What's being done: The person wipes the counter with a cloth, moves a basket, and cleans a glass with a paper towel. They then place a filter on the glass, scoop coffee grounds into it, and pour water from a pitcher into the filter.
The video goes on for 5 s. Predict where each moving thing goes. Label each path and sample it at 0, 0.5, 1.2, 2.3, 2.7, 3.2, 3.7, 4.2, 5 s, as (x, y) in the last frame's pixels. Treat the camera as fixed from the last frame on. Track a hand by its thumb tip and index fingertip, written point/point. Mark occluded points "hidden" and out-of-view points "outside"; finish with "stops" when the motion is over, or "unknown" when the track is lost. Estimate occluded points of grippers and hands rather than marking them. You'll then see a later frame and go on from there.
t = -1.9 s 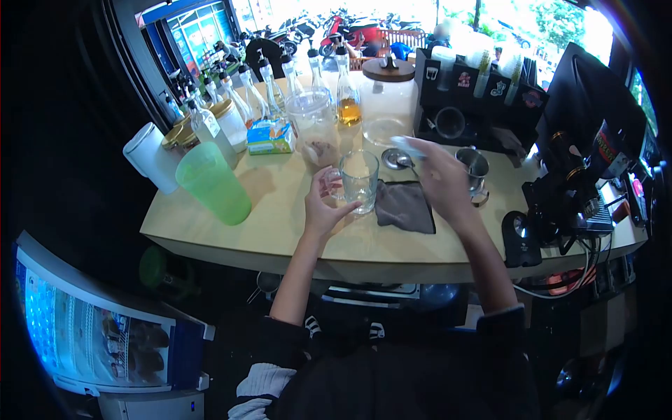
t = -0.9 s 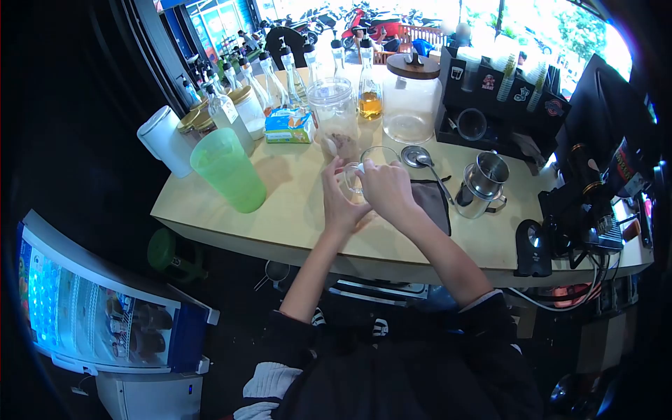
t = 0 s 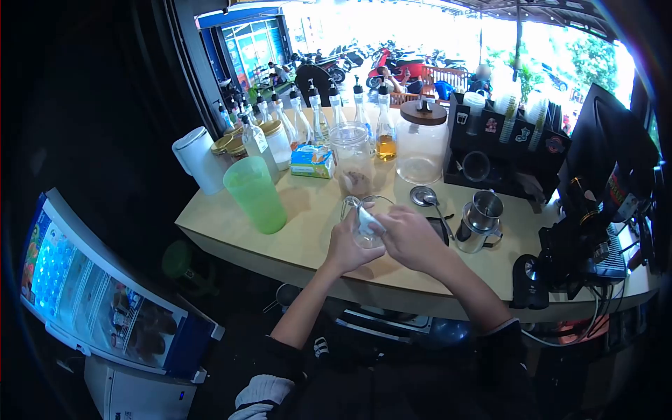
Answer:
clear glass mug: (366, 224) (337, 244) (337, 249) (367, 229) (370, 259) (365, 235) (375, 242) (375, 240) (380, 245)
white paper towel: (368, 220) (361, 221) (372, 207) (371, 238) (359, 209) (401, 197) (384, 209) (412, 217) (377, 257)
left hand: (384, 241)/(372, 204) (352, 261)/(338, 215) (350, 268)/(341, 220) (385, 246)/(365, 209) (369, 233)/(378, 230) (343, 210)/(372, 209) (351, 215)/(372, 215) (366, 222)/(376, 214) (381, 262)/(376, 223)
right hand: (374, 227)/(378, 218) (382, 230)/(361, 214) (381, 213)/(366, 212) (383, 227)/(370, 227) (377, 242)/(363, 226) (416, 216)/(407, 191) (400, 228)/(388, 207) (415, 228)/(406, 207) (391, 253)/(383, 253)

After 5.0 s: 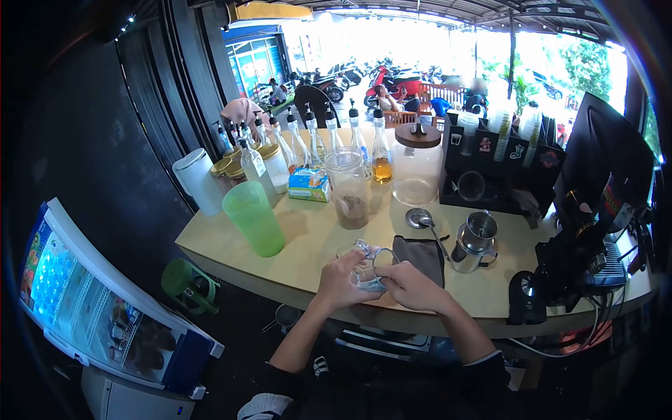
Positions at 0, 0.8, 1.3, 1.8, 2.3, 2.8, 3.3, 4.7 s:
clear glass mug: (375, 269) (371, 266) (381, 277) (386, 289) (383, 287) (383, 278) (395, 270) (374, 233)
white paper towel: (371, 281) (407, 263) (428, 227) (404, 265) (398, 244) (405, 244) (414, 249) (497, 267)
left hand: (376, 285)/(370, 248) (386, 277)/(378, 239) (361, 256)/(394, 252) (378, 263)/(404, 264) (366, 251)/(398, 253) (359, 245)/(397, 254) (389, 249)/(400, 244) (389, 234)/(368, 214)
right hand: (384, 278)/(377, 278) (422, 262)/(402, 250) (438, 241)/(427, 219) (415, 247)/(403, 249) (398, 252)/(394, 238) (416, 253)/(411, 232) (414, 263)/(411, 242) (510, 259)/(514, 254)

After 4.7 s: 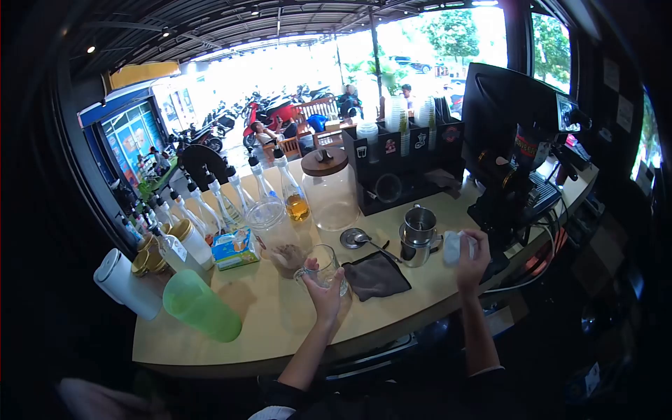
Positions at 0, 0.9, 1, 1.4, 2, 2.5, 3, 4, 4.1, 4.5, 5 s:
white paper towel: (455, 248) (444, 256) (445, 256) (445, 250) (441, 245) stops
metal coffee drip filter: (419, 226) (419, 226) (419, 226) (419, 226) (419, 226) (419, 226) (419, 226) (418, 221) (418, 222) (417, 221) (375, 223)
left hand: (341, 267)/(310, 256) (347, 282)/(314, 263) (344, 290)/(311, 267) (335, 283)/(308, 262) (322, 290)/(286, 265) (328, 282)/(304, 256) (329, 285)/(306, 260) (299, 271)/(299, 261) stops
right hand: (462, 236)/(464, 230) (439, 252)/(443, 245) (440, 252)/(444, 245) (439, 252)/(441, 246) (442, 249)/(443, 244) (361, 282)/(357, 272) (353, 291)/(349, 276) (406, 227)/(433, 194) (407, 228)/(432, 195) (416, 235)/(421, 193) (377, 241)/(372, 185)

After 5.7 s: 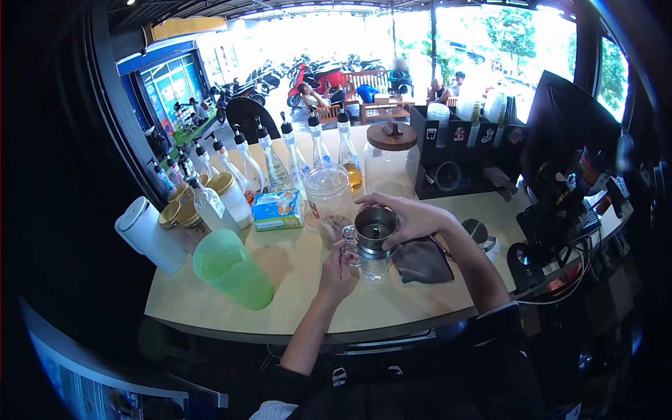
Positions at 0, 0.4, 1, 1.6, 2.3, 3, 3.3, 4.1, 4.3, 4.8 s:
clear plastic jar of coffee grounds: (331, 203) (331, 203) (331, 203) (312, 207) (303, 233) (302, 246) (310, 268) (315, 271) (315, 275) (314, 289)
left hand: (349, 248)/(350, 240) (341, 247)/(335, 232) (317, 233)/(297, 221) (338, 227)/(307, 207) (331, 256)/(298, 231) (332, 271)/(301, 247) (334, 282)/(303, 253) (338, 285)/(301, 254) (343, 288)/(299, 254) (344, 296)/(292, 261)
right hand: (388, 246)/(359, 198) (406, 228)/(405, 201) (402, 263)/(402, 247) (402, 265)/(403, 248) (401, 264)/(403, 248) (417, 223)/(417, 218) (308, 271)/(302, 265) (323, 289)/(322, 282) (317, 290)/(317, 283) (314, 296)/(312, 279)

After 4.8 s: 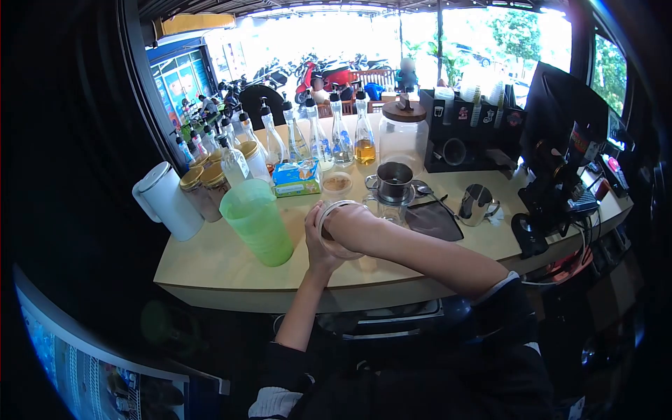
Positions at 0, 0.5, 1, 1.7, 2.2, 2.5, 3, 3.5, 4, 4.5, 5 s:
clear plastic jar of coffee grounds: (338, 230) (338, 232) (335, 226) (336, 207) (333, 206) (335, 207) (335, 206) stops
white plastic scoop: hidden hidden hidden (341, 209) (340, 198) (340, 201) (345, 208) (380, 174) (416, 170) stops
left hand: (364, 244)/(318, 205) (363, 247)/(318, 205) (363, 243)/(319, 203) (351, 230)/(312, 204) stops
right hand: (338, 239)/(335, 225) (340, 244)/(343, 236) (346, 238)/(345, 235) (370, 199)/(360, 198) (376, 187)/(362, 185) (379, 193)/(366, 191) (381, 199)/(369, 198) (418, 174)/(406, 170) (443, 173)/(437, 168) stops

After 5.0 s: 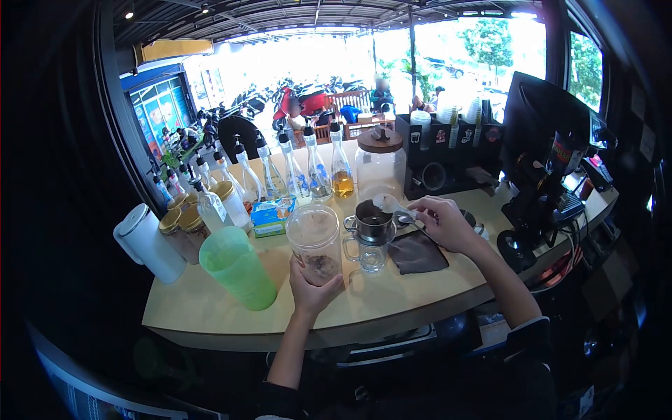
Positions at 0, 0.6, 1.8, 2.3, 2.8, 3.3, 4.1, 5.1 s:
clear plastic jar of coffee grounds: (315, 244) (315, 243) (297, 236) stops
white plastic scoop: (391, 205) (389, 204) hidden (303, 258) (303, 258) (303, 258) (303, 258) hidden
stainless steel pitcher: (467, 220) (467, 220) (467, 220) (467, 220) (465, 228) (474, 212) (444, 178) (223, 328)
green plastic pitcher: (238, 268) (238, 268) (238, 268) (238, 268) (238, 268) (238, 268) (238, 268) (225, 268)
left hand: (340, 274)/(306, 248) (341, 274)/(302, 249) (323, 263)/(284, 245) (351, 270)/(332, 250) (379, 241)/(355, 211) (376, 241)/(359, 222) (340, 265)/(331, 249) (247, 281)/(204, 260)
right hand: (420, 213)/(412, 207) (419, 216)/(410, 208) (370, 194)/(360, 183) (419, 235)/(418, 228) (476, 220)/(476, 215) (478, 218)/(479, 223) (457, 184)/(453, 192) (302, 275)/(308, 283)

